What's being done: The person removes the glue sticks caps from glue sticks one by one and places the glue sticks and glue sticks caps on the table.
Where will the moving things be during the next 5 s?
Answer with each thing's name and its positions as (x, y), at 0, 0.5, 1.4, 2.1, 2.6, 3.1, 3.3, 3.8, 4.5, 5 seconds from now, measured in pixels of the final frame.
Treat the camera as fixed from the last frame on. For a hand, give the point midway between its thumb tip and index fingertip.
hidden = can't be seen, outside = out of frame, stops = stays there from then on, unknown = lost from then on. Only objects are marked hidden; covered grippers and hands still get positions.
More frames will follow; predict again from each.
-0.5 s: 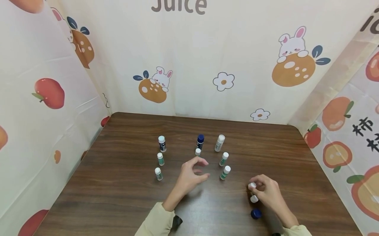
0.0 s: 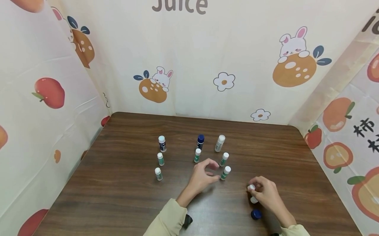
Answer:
green glue stick: (224, 174) (226, 173) (225, 172) (217, 176) (212, 178) (206, 182) (205, 182) (205, 186) (200, 190) (199, 191)
white glue stick cap: (227, 170) (228, 170) (227, 170) (222, 173) (217, 175) (214, 179) (213, 180) (214, 183) (210, 189) (209, 190)
left hand: (219, 173) (225, 173) (226, 175) (220, 178) (216, 179) (212, 183) (211, 184) (211, 187) (206, 192) (206, 193)
right hand: (250, 189) (251, 189) (256, 185) (254, 182) (248, 181) (238, 180) (234, 182) (221, 187) (209, 193) (208, 195)

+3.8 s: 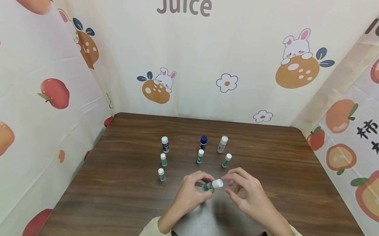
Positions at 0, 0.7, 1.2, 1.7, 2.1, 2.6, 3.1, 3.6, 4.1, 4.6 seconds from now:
green glue stick: (209, 186) (204, 191) (203, 192) (203, 191) (202, 190) (200, 188) (196, 188) (188, 186) (179, 186) (171, 187)
white glue stick cap: (218, 184) (214, 190) (213, 190) (213, 191) (218, 189) (221, 188) (224, 188) (228, 189) (233, 190) (236, 192)
left hand: (215, 188) (210, 193) (210, 194) (210, 193) (205, 193) (202, 192) (198, 191) (190, 190) (180, 190) (171, 191)
right hand: (225, 188) (213, 194) (212, 196) (212, 196) (216, 195) (220, 193) (222, 193) (227, 194) (232, 195) (235, 197)

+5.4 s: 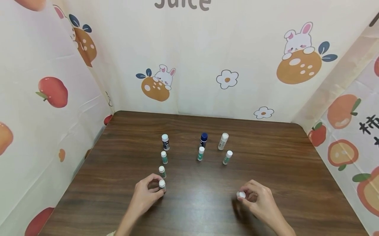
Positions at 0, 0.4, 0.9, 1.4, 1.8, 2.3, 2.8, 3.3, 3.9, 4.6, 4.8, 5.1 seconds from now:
white glue stick cap: (241, 195) (242, 197) (241, 202) stops
left hand: (163, 188) (161, 188) (160, 188) (162, 186) (169, 179) (187, 171) (196, 164) (199, 160) (199, 155) stops
right hand: (241, 199) (241, 202) (240, 205) (240, 206) (241, 206) (243, 201) (248, 195) (250, 192) (248, 190) (244, 186) (242, 184) (239, 183)

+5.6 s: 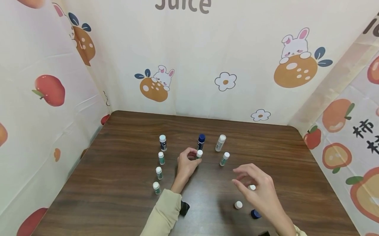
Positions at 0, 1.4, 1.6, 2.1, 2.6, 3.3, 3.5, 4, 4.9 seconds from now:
green glue stick: (198, 157) (203, 166) (203, 168) (202, 169) (203, 173) (203, 176) (202, 177) (202, 178) (201, 173)
white glue stick cap: (200, 153) (209, 163) (210, 164) (211, 166) (213, 171) (214, 174) (214, 176) (217, 176) (224, 176)
left hand: (200, 158) (207, 167) (208, 168) (208, 169) (210, 175) (210, 178) (209, 179) (208, 179) (204, 174)
right hand: (235, 180) (228, 172) (226, 171) (220, 170) (214, 175) (212, 178) (213, 179) (215, 180) (222, 179)

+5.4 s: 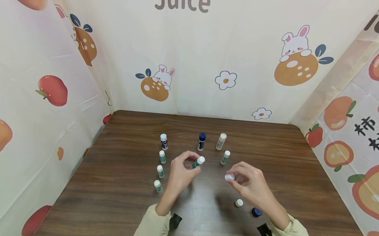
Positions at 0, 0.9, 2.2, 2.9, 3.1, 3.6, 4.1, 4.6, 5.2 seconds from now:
green glue stick: (198, 163) (194, 152) (188, 146) stops
white glue stick cap: (230, 177) (240, 184) (242, 193) stops
left hand: (200, 163) (194, 152) (188, 147) (188, 141) (191, 138) (206, 143) (219, 153) (225, 156) (228, 158)
right hand: (228, 180) (239, 187) (240, 196) (239, 198) (239, 198) (242, 195) (243, 188) (243, 184) (243, 181)

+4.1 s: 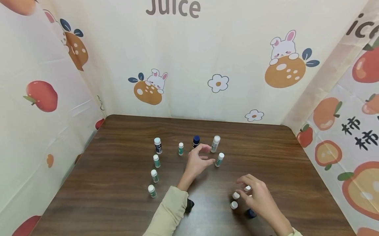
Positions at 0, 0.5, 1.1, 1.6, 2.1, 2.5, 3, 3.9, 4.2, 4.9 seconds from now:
green glue stick: (219, 161) (219, 161) (220, 159) (219, 159) (219, 162) (218, 168) (212, 176) (203, 183) stops
white glue stick cap: (221, 156) (221, 156) (221, 156) (221, 155) (223, 160) (223, 165) (220, 174) (212, 181) stops
left hand: (213, 155) (219, 158) (222, 160) (220, 161) (221, 164) (221, 169) (217, 178) (210, 184) (208, 186) (206, 186)
right hand: (237, 190) (237, 185) (236, 183) (237, 181) (238, 177) (238, 174) (232, 175) (210, 186) stops

